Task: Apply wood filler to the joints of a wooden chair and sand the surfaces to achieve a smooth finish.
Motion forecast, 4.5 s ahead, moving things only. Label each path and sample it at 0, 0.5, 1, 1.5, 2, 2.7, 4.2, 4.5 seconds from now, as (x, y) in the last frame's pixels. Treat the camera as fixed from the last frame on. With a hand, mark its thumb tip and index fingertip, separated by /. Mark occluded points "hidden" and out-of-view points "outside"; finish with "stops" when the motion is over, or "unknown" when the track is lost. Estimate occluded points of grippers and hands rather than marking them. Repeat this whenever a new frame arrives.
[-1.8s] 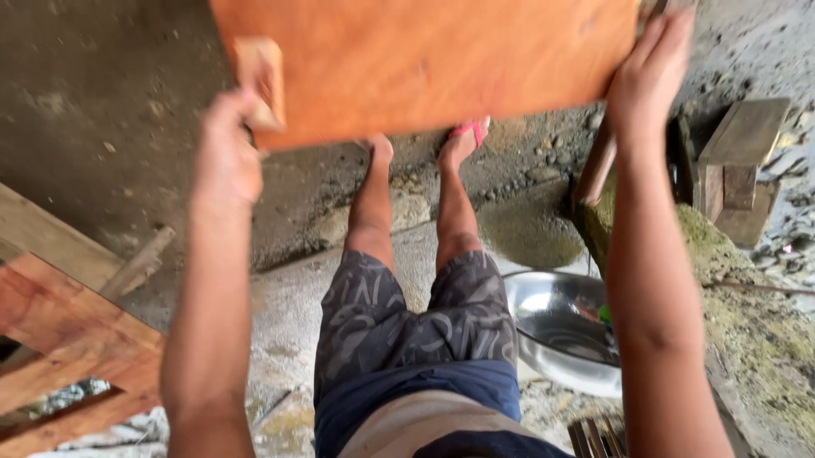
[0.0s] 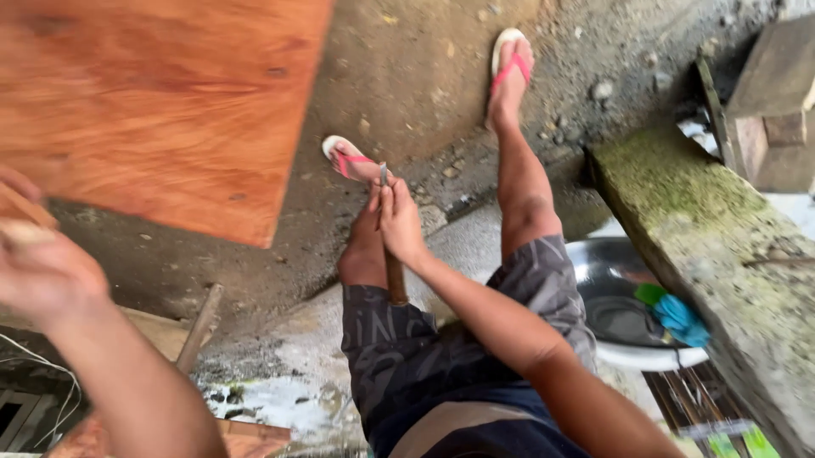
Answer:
small wooden block with filler: (23, 210) (479, 190) (479, 179) (412, 97) (444, 113) (343, 110) (339, 133) (337, 135)
chisel with wooden handle: (391, 242) (498, 210) (471, 154) (418, 59) (376, 100) (392, 67) (385, 104) (384, 110)
left hand: outside/(5, 215) (482, 209)/(465, 190) (481, 197)/(467, 181) (415, 111)/(406, 102) (446, 125)/(438, 116) (350, 122)/(342, 119) (346, 142)/(340, 141) (343, 143)/(338, 142)
right hand: (385, 187)/(379, 189) (483, 160)/(476, 151) (446, 139)/(440, 130) (403, 103)/(387, 90) (370, 111)/(360, 119) (384, 71)/(374, 75) (374, 104)/(364, 114) (375, 111)/(366, 119)

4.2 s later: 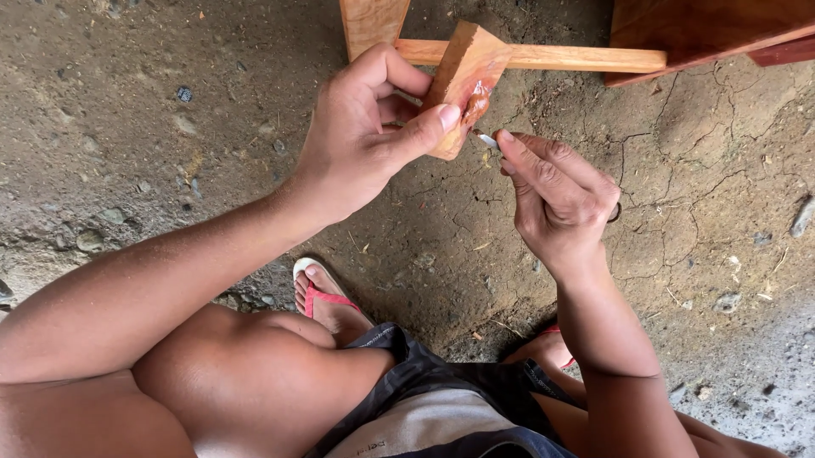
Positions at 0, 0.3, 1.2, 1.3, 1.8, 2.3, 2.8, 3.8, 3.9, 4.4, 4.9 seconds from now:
small wooden block with filler: (465, 89) (457, 86) (432, 103) (432, 104) (429, 106) (427, 109) (418, 104) (434, 91) (433, 89) (424, 86) (432, 86)
chisel with wooden handle: (541, 172) (530, 175) (589, 25) (581, 26) (548, 43) (513, 60) (420, 135) (525, 186) (523, 185) (487, 199) (527, 178)
left hand: (452, 116)/(431, 106) (446, 108)/(426, 101) (429, 121)/(413, 115) (429, 121)/(413, 115) (426, 122)/(408, 119) (422, 125)/(405, 120) (416, 122)/(402, 117) (420, 110)/(403, 110) (417, 109)/(397, 111) (398, 102)/(399, 110) (418, 109)/(402, 105)
right hand: (511, 155)/(503, 140) (501, 161)/(498, 147) outside outside outside outside (423, 8)/outside (489, 171)/(482, 149) (485, 167)/(484, 144) (457, 174)/(456, 157) (487, 160)/(474, 144)

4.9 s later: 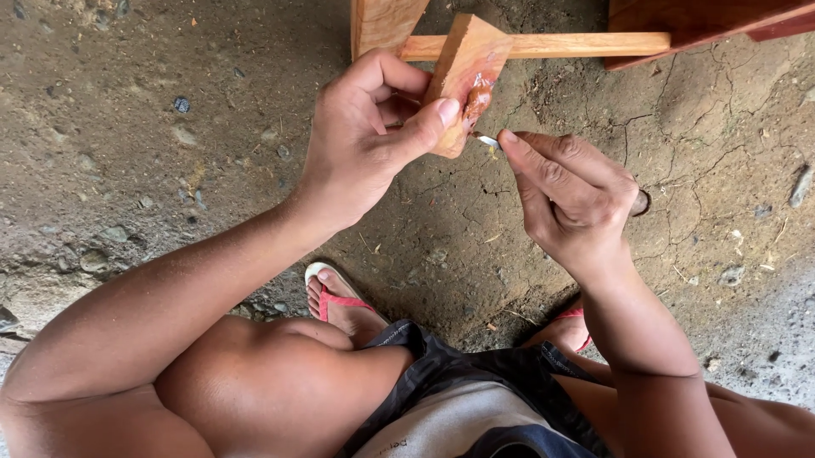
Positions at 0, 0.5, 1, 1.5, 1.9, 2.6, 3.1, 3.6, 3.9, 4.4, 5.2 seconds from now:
small wooden block with filler: (466, 84) (408, 79) (442, 97) (434, 96) (426, 90) (428, 82) (438, 85) (443, 84) (438, 86) (434, 95) (432, 95)
chisel with wooden handle: (560, 170) (594, 140) (641, 102) (711, 46) (588, 84) (530, 143) (511, 198) (533, 181) (589, 52) (578, 66) (559, 92)
left hand: (453, 109)/(433, 105) (402, 59)/(373, 65) (429, 118)/(410, 106) (421, 115)/(400, 106) (415, 110)/(390, 103) (412, 104)/(389, 100) (418, 103)/(408, 107) (433, 110)/(407, 102) (427, 111)/(402, 104) (425, 117)/(401, 110) (422, 118)/(400, 110)
right hand: (515, 154)/(506, 139) (594, 120)/(599, 91) outside outside outside (512, 94)/(540, 53) (472, 178)/(469, 159) (488, 163)/(478, 147) (600, 53)/(600, 10) outside outside

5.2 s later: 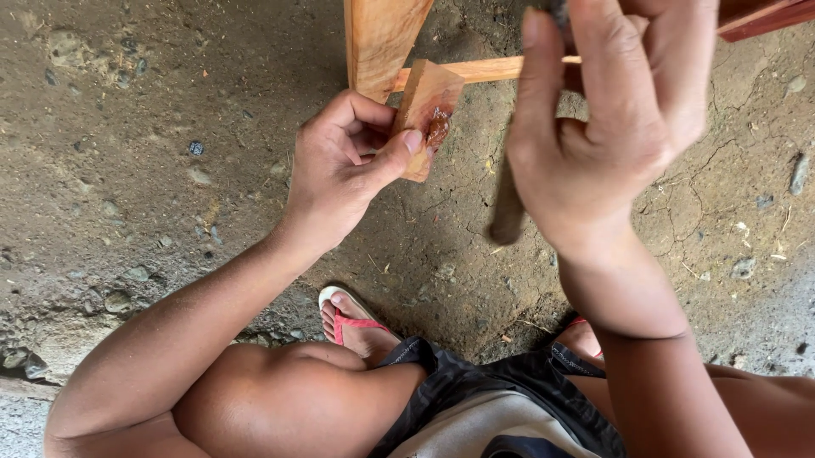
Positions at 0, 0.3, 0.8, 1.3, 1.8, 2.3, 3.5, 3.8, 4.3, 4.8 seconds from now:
small wooden block with filler: (425, 120) (421, 116) (426, 115) (440, 106) (442, 115) (442, 114) (434, 121) (430, 120) (428, 120) (440, 110)
chisel with wooden handle: (532, 108) (488, 131) (498, 169) (513, 210) (512, 209) (537, 187) (634, 134) (671, 115) (523, 134) (526, 196)
right hand: (550, 7)/outside (505, 17)/outside (482, 71)/(494, 21) (484, 183)/(477, 158) (470, 188)/(471, 171) (495, 173)/(485, 155) outside/(637, 13) (688, 15)/(625, 22) (541, 10)/outside (479, 188)/(484, 160)

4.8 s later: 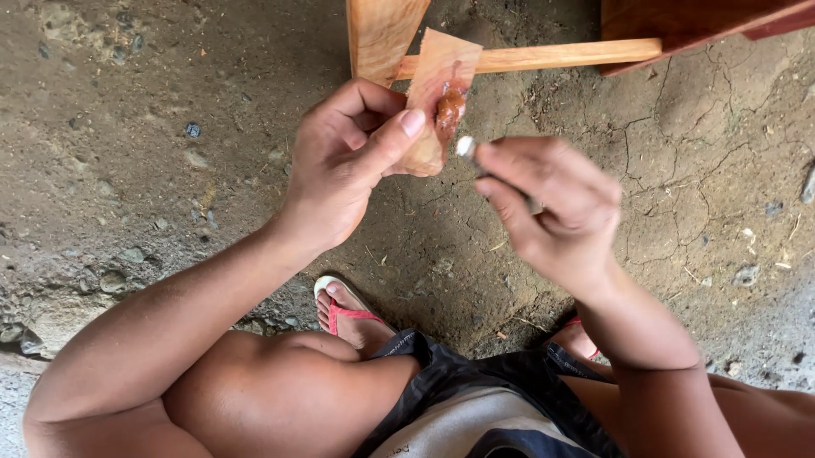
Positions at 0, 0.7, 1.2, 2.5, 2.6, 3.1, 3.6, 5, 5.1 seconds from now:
small wooden block with filler: (438, 102) (434, 104) (435, 115) (430, 112) (431, 113) (421, 107) (432, 99) (439, 110) (438, 111)
chisel with wooden handle: (525, 197) (539, 191) (657, 78) (615, 104) (586, 101) (582, 164) (522, 208) (702, 38) (701, 41)
left hand: (414, 122)/(407, 126) (424, 131)/(402, 123) (423, 137)/(405, 129) (418, 132)/(399, 125) (417, 135)/(400, 125) (402, 124)/(384, 144) (410, 116)/(401, 124) (426, 134)/(407, 129) (425, 133)/(406, 128)
right hand: (476, 186)/(482, 158) (492, 173)/(476, 160) (716, 6)/(649, 44) (738, 8)/(707, 87) outside/(684, 53) (535, 128)/(558, 77) (490, 188)/(482, 167) outside/(750, 51) outside/(757, 54)

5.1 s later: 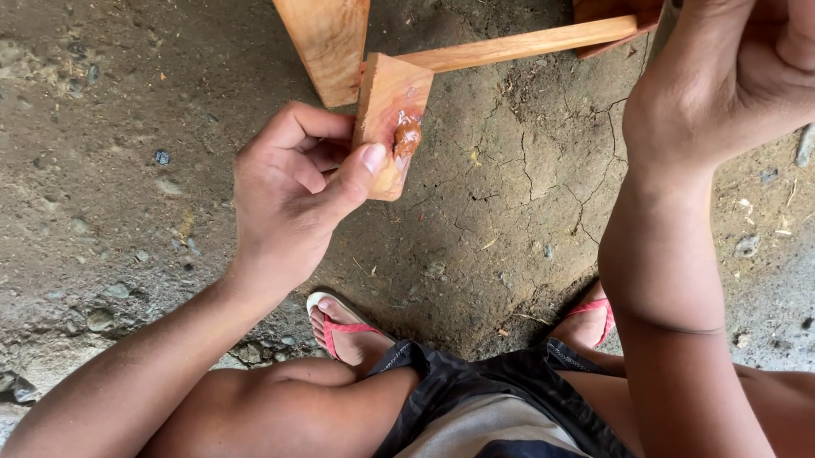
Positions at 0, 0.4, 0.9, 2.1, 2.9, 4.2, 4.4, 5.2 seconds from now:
small wooden block with filler: (390, 126) (389, 127) (390, 126) (385, 102) (355, 112) (370, 117) (366, 114) (372, 119)
chisel with wooden handle: (666, 23) (670, 18) hidden (490, 248) (534, 162) (495, 197) (490, 189) (487, 189)
left hand: (378, 152)/(358, 147) (375, 150)/(359, 144) (377, 151)/(360, 143) (383, 149)/(357, 131) (337, 129)/(315, 120) (356, 142)/(333, 131) (350, 138)/(331, 128) (368, 149)/(351, 130)
right hand: outside/(728, 32) outside/(729, 15) outside (441, 211)/(436, 179) (503, 149)/(500, 126) (465, 186)/(450, 162) (467, 183)/(452, 157) (461, 180)/(451, 156)

